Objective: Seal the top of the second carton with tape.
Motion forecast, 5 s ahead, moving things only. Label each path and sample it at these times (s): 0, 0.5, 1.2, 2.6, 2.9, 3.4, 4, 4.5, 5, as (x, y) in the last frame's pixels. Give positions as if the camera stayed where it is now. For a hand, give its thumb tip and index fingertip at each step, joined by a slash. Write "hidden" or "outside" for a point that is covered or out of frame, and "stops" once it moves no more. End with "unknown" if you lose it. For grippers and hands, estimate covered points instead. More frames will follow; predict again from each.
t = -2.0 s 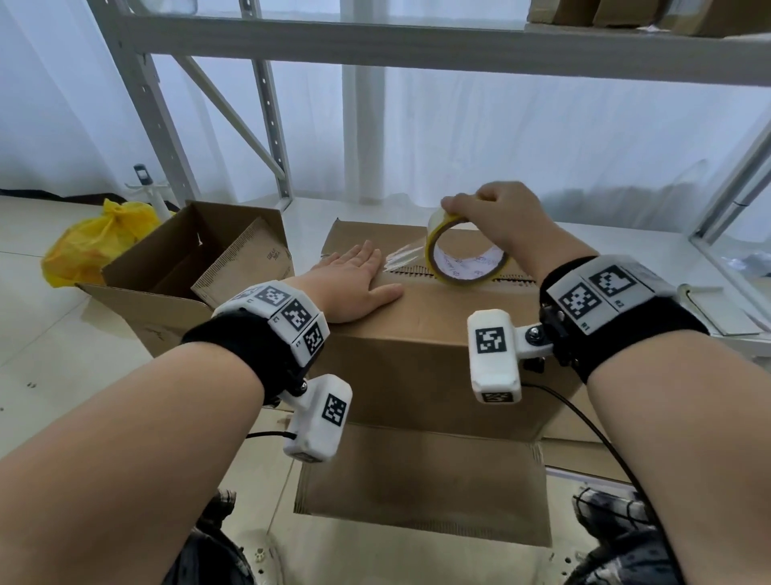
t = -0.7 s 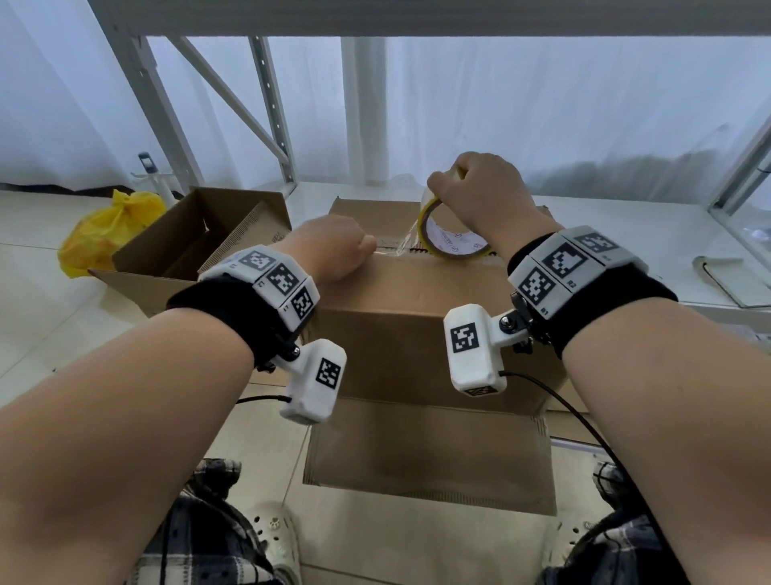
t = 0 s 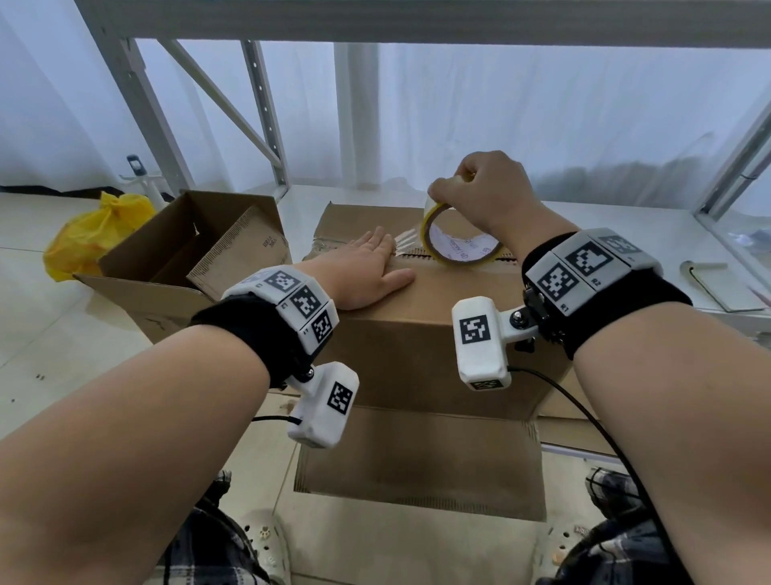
brown cardboard carton: (419, 326) (423, 329) (424, 329) (400, 323) (396, 324) (396, 328) (397, 327) (400, 327) (404, 330)
yellowish packing tape roll: (461, 232) (495, 232) (489, 235) (432, 221) (434, 230) (442, 233) (490, 239) (507, 239) (494, 244)
left hand: (412, 273)/(390, 233) (428, 277)/(392, 237) (413, 273)/(389, 238) (408, 268)/(386, 229) (400, 271)/(384, 233) (420, 281)/(395, 238) (420, 280)/(395, 235) (430, 282)/(399, 238) (479, 296)/(436, 247)
right hand: (436, 184)/(460, 195) (465, 183)/(497, 199) (458, 195)/(484, 200) (411, 199)/(443, 134) (425, 176)/(427, 186) (415, 187)/(431, 202) (458, 198)/(467, 204) (483, 185)/(502, 209) (465, 199)/(490, 217)

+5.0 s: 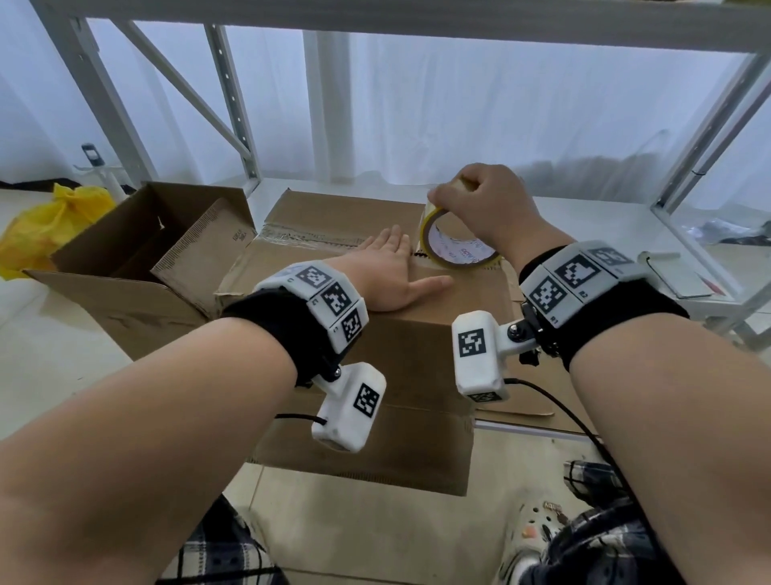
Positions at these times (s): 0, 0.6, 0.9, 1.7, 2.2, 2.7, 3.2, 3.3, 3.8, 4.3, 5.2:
yellowish packing tape roll: (460, 233) (457, 230) (460, 231) (513, 235) (500, 236) (495, 235) (498, 231) (498, 231) (512, 237) (544, 254) (540, 258)
left hand: (447, 283)/(406, 237) (340, 247)/(320, 221) (388, 256)/(373, 227) (430, 272)/(405, 230) (482, 282)/(442, 238) (377, 263)/(351, 226) (469, 283)/(432, 235) (468, 283)/(433, 236) (465, 281)/(432, 234) stops
right hand: (432, 189)/(457, 207) (439, 188)/(463, 204) (438, 185)/(458, 205) (468, 213)/(490, 210) (465, 203)/(476, 211) (464, 199)/(476, 206) (469, 179)/(485, 195) (472, 182)/(507, 199) (495, 183)/(518, 194) (512, 210)/(544, 217) (506, 215)/(528, 224)

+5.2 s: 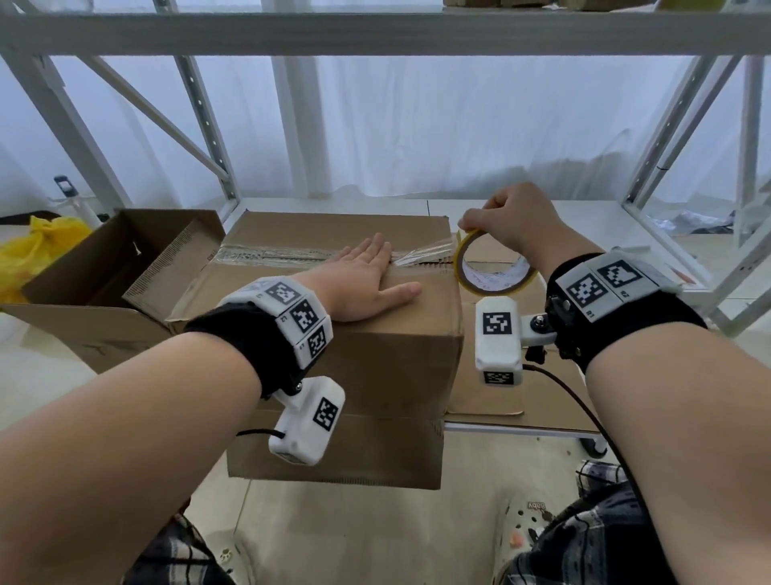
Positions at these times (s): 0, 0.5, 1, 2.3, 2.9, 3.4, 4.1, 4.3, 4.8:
brown cardboard carton: (328, 328) (323, 323) (320, 317) (319, 319) (315, 320) (330, 321) (330, 318) (338, 291) (358, 280)
yellowish packing tape roll: (494, 259) (493, 254) (491, 278) (508, 307) (481, 316) hidden hidden hidden (474, 308)
left hand: (418, 288)/(388, 243) (476, 305)/(432, 245) (460, 313)/(435, 245) (475, 302)/(451, 244) (477, 294)/(461, 252) (294, 261)/(277, 236) (236, 265)/(185, 258) (262, 216)/(215, 196) (330, 244)/(270, 224)
right hand: (458, 221)/(480, 227) (464, 208)/(474, 219) (463, 233)/(506, 248) (459, 267)/(511, 284) (463, 250)/(470, 241) (394, 251)/(423, 260) (396, 253)/(426, 244) (429, 248)/(457, 244) (413, 250)/(477, 205)

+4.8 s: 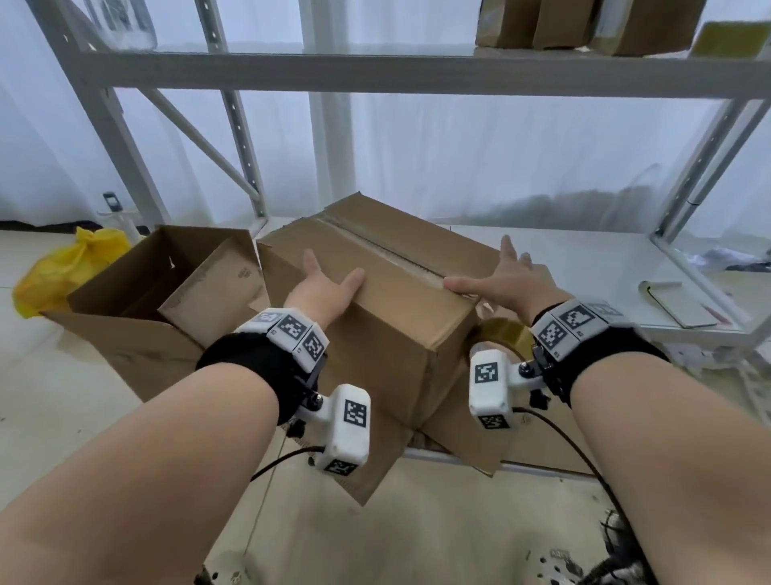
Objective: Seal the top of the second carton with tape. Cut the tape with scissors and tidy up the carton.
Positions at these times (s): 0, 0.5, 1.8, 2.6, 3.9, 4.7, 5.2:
brown cardboard carton: (385, 308) (419, 290) (422, 301) stops
yellowish packing tape roll: (501, 341) (501, 341) (501, 341) (427, 382) (423, 378) stops
black-handled scissors: hidden hidden hidden hidden hidden (624, 397) (545, 314)
left hand: (361, 271)/(303, 249) (373, 233)/(355, 218) (426, 314)/(434, 276) (435, 326)/(427, 287) (510, 313)/(508, 293) (568, 384)/(559, 384) (549, 333)/(543, 334)
right hand: (442, 281)/(507, 238) (477, 246)/(501, 261) (429, 333)/(449, 359) (419, 359)/(429, 366) (557, 351)/(571, 364) (631, 415)/(645, 398) (545, 335)/(552, 329)

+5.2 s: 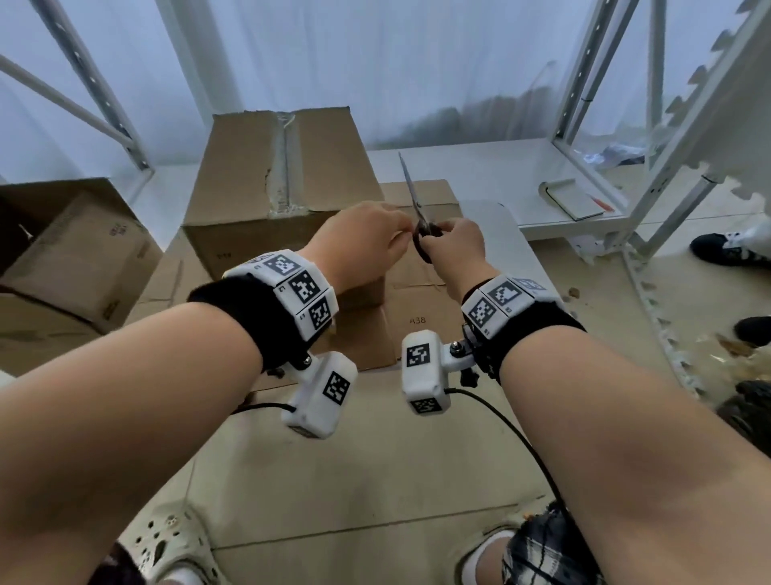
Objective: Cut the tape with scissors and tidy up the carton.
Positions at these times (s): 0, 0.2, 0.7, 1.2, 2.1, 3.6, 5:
brown cardboard carton: (287, 217) (287, 217) (272, 218) (268, 214) (271, 214) (277, 209) (277, 209)
yellowish packing tape roll: (300, 296) (300, 296) (300, 296) (283, 301) (285, 312) (283, 322) (428, 318)
black-handled scissors: (419, 215) (396, 190) (355, 188) (317, 220) (276, 199) (323, 262) (545, 285)
left hand: (409, 227)/(410, 232) (315, 209)/(318, 190) (252, 239)/(224, 216) (284, 262)/(258, 249) (286, 265)/(256, 260) (274, 270)/(271, 283) (442, 293)/(429, 247)
right hand: (419, 235)/(429, 229) (389, 211)/(399, 202) (333, 210)/(366, 202) (315, 262)/(332, 229) (285, 231)/(298, 185) (321, 284)/(335, 273) (521, 306)/(554, 300)

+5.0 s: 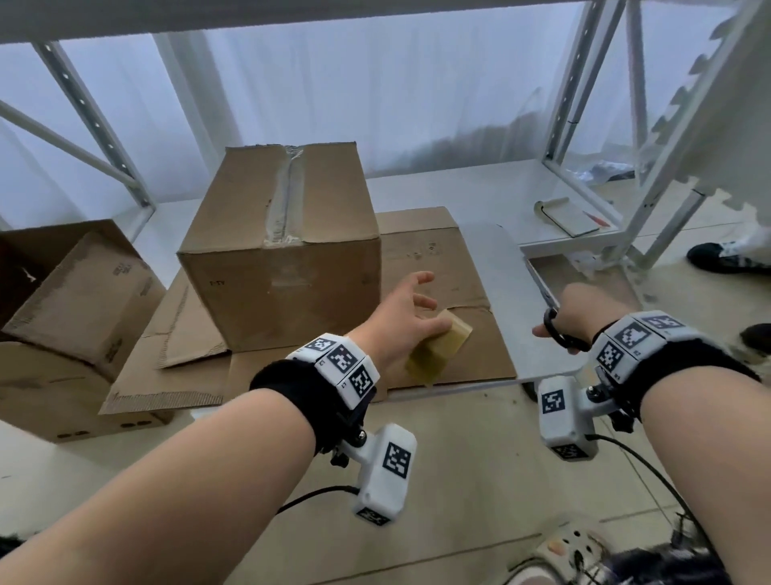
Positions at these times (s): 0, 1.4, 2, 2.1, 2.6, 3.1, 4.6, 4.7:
brown cardboard carton: (287, 245) (287, 245) (285, 247) (288, 247) (285, 248) (287, 245) (143, 129) (82, 55)
yellowish packing tape roll: (438, 346) (507, 269) (507, 269) (507, 269) (507, 269) hidden hidden hidden
black-handled scissors: (554, 308) hidden (518, 332) (518, 332) (518, 332) hidden hidden hidden
left hand: (452, 321)/(436, 275) (420, 213)/(448, 149) (230, 264)/(233, 237) (237, 275)/(232, 243) (224, 278)/(233, 246) (277, 244)/(283, 233) (92, 168)/outside (56, 170)/outside
right hand: (530, 328)/(565, 322) (425, 248)/(426, 243) (263, 274)/(266, 235) (272, 291)/(276, 243) (279, 308)/(274, 240) (309, 220)/(321, 203) (212, 168)/(270, 93) (214, 159)/(269, 86)

